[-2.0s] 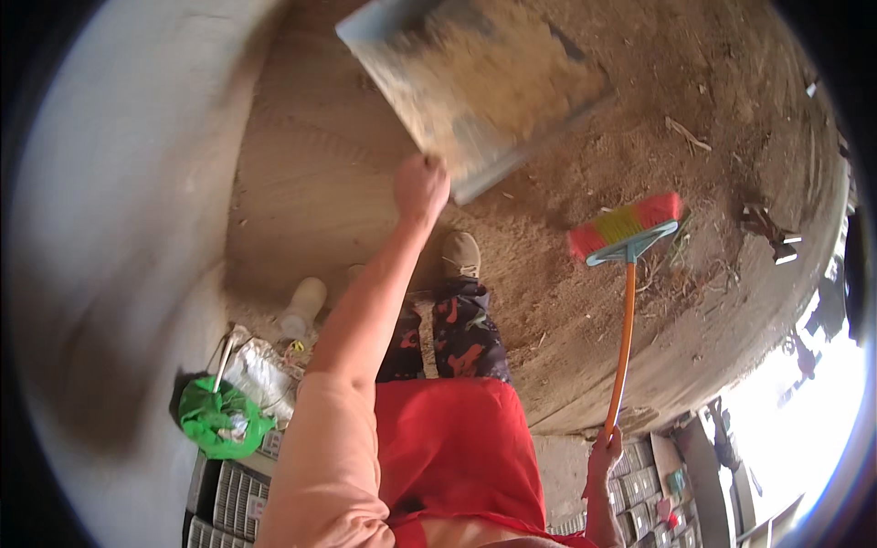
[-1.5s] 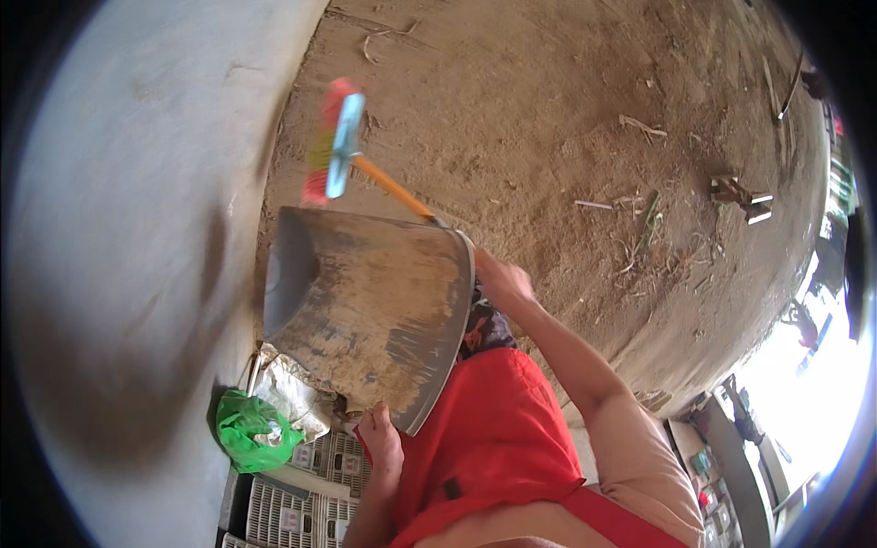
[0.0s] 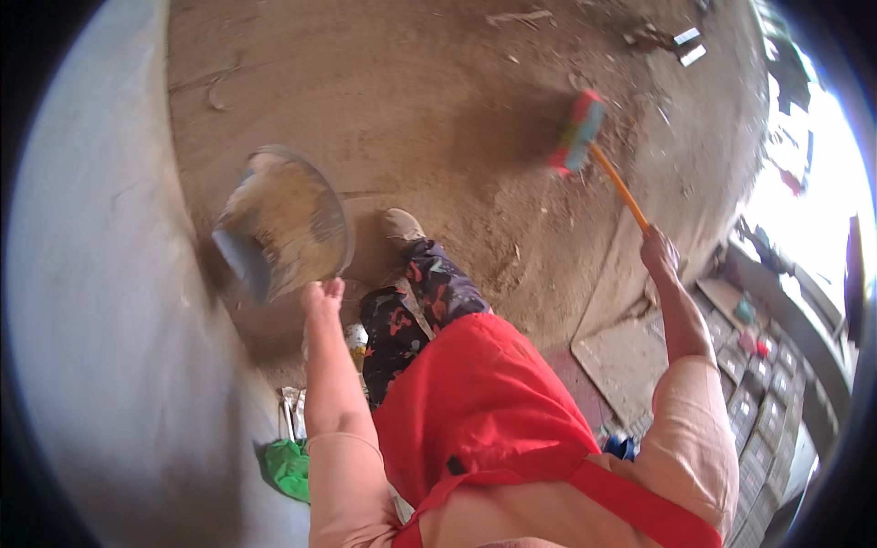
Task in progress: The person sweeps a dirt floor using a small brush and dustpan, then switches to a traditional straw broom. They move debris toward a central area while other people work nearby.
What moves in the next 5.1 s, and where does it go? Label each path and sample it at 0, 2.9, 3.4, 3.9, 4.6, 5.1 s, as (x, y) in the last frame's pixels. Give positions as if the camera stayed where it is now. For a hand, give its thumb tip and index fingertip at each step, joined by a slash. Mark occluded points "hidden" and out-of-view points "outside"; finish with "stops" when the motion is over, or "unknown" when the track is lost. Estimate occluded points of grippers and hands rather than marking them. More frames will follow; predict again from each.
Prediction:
small broom with orange handle and red-green bristles: (599, 155) outside outside hidden hidden hidden
dusty metal dustpan: (282, 226) (243, 240) stops
right hand: (647, 239)/(647, 235) (661, 31)/(662, 39) outside outside outside unknown

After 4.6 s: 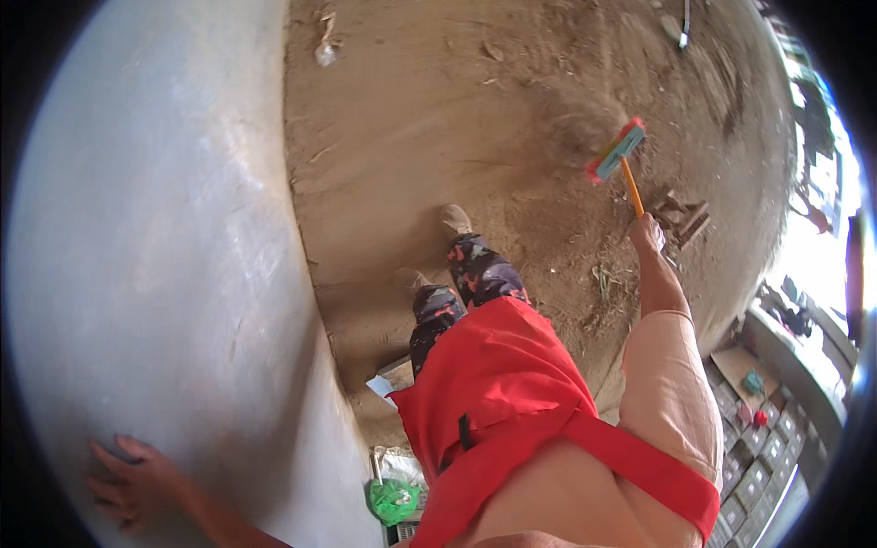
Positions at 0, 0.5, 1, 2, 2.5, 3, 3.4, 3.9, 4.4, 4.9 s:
small broom with orange handle and red-green bristles: (626, 169) (342, 188) (631, 133) (531, 46) outside (608, 31) outside outside outside outside
left hand: (110, 435)/(88, 437) (116, 448)/(97, 456) (122, 439)/(100, 445) (75, 304)/(65, 291) unknown
right hand: (638, 223)/(640, 224) (445, 214)/(439, 205) (654, 180)/(655, 182) (585, 92)/(588, 94) (430, 18)/(421, 14) (649, 63)/(649, 65) outside/(521, 5) outside outside outside

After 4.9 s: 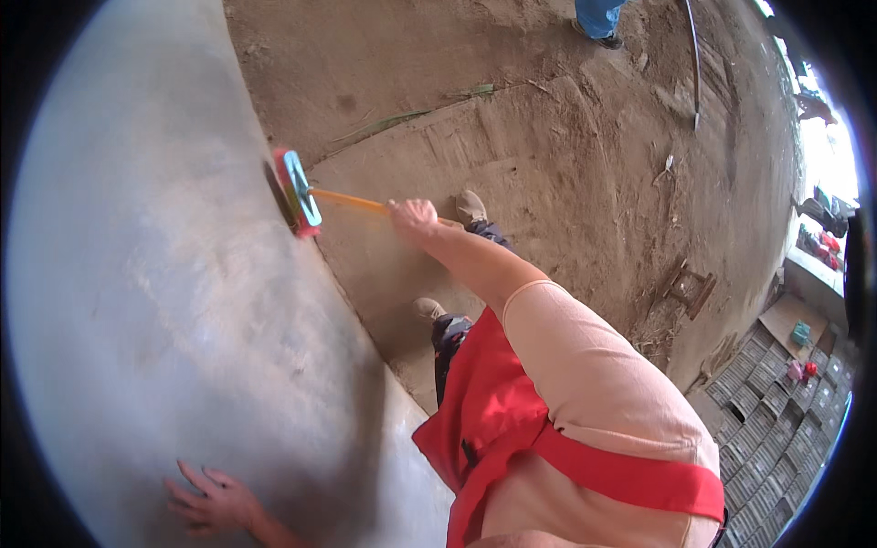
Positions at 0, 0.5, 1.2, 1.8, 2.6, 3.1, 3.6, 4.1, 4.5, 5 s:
small broom with orange handle and red-green bristles: (336, 197) (613, 103) (591, 98) (605, 268) (549, 326) (588, 300) (596, 237) (593, 222) (605, 245) (616, 266)
left hand: (196, 472)/(176, 468) (209, 472)/(184, 463) (208, 390)/(189, 369) (350, 147)/(353, 136) (527, 138)/(525, 134) (399, 123)/(394, 130) (412, 173)/(413, 176) (413, 182)/(410, 177) (423, 173)/(420, 172) (411, 154)/(401, 151)
right hand: (404, 218)/(403, 214) (642, 148)/(642, 151) (622, 154)/(619, 157) (562, 329)/(557, 331) (511, 347)/(511, 348) (555, 320)/(551, 328) (573, 295)/(573, 307) (590, 295)/(592, 306) (585, 301)/(585, 313) (579, 310)/(584, 323)

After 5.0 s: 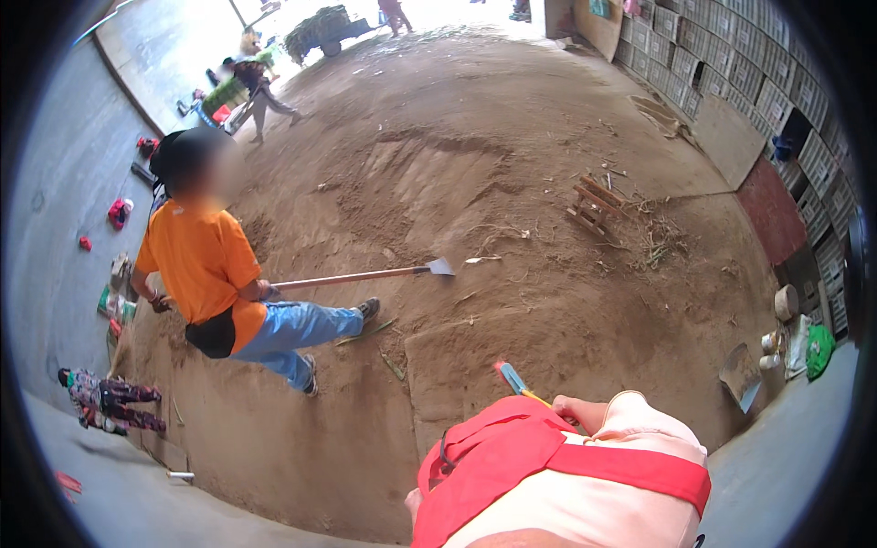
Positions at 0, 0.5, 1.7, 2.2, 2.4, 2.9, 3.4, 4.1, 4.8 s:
small broom with orange handle and red-green bristles: (519, 388) (523, 388) (515, 381) (529, 392) (521, 400) (456, 425) (368, 460) (324, 470) (255, 479)
left hand: (424, 490)/(422, 493) (418, 493)/(420, 495) (427, 490)/(433, 487) (446, 520)/(450, 519) (432, 504)/(435, 503) outside outside outside outside
right hand: (545, 423)/(556, 419) (546, 423)/(560, 417) (549, 421)/(558, 418) (558, 422)/(567, 419) (557, 422)/(568, 419) (503, 432)/(510, 427) (417, 457)/(419, 454) (349, 454)/(354, 449) (275, 472)/(279, 470)

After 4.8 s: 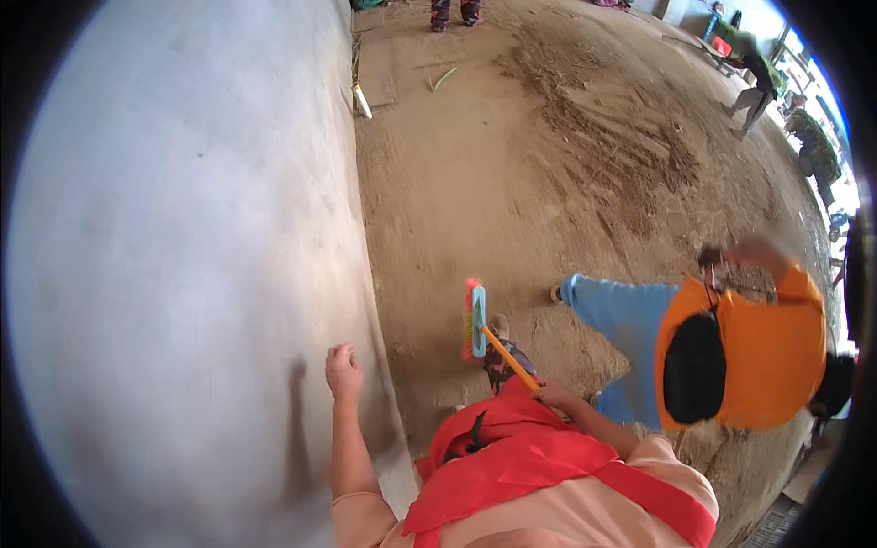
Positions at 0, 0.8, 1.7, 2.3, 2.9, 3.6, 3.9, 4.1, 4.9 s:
small broom with orange handle and red-green bristles: (492, 340) (484, 208) (455, 112) (438, 73) (401, 55) (534, 44) (579, 25) (537, 39) (470, 89)
left hand: (353, 355)/(350, 348) (375, 314)/(377, 317) (366, 192)/(369, 198) (369, 153)/(372, 158) (358, 108)/(359, 115) (384, 78)/(385, 83) (386, 74)/(387, 78) (390, 63)/(390, 67) (456, 33)/(455, 33)
right hand: (531, 396)/(531, 393) (499, 238)/(501, 242) (466, 131)/(467, 134) (454, 84)/(455, 86) (411, 64)/(411, 66) (524, 58)/(529, 60) (562, 42)/(565, 43) (524, 49)/(525, 48) (456, 86)/(455, 82)

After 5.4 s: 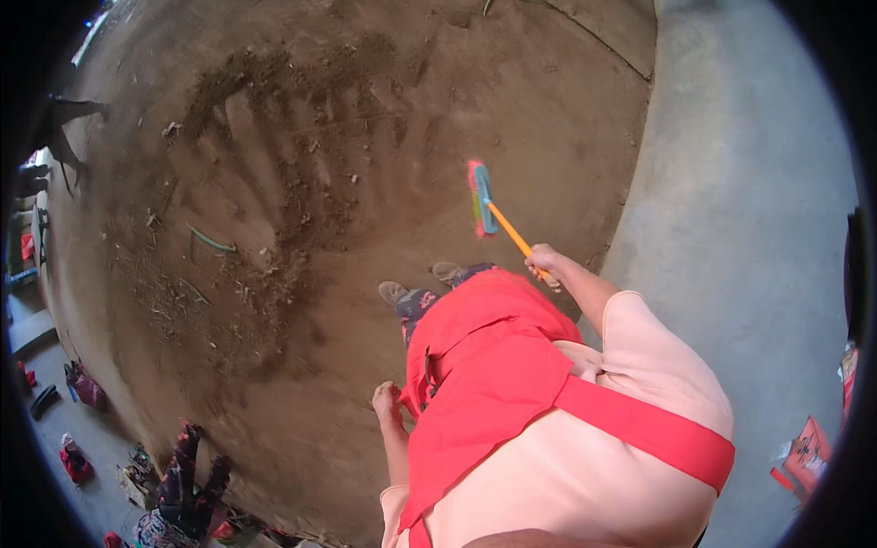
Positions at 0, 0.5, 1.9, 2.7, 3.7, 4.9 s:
small broom with orange handle and red-green bristles: (500, 219) (514, 238) (529, 191) (482, 111) (435, 34) outside
left hand: (390, 383)/(392, 383) (318, 333)/(319, 329) (386, 278)/(384, 275) (359, 267)/(360, 267) (410, 194)/(409, 196) (376, 97)/(375, 103)
right hand: (525, 262)/(528, 263) (517, 273)/(517, 277) (513, 203)/(515, 206) (486, 160)/(487, 160) (443, 86)/(447, 84) (478, 36)/(483, 37)

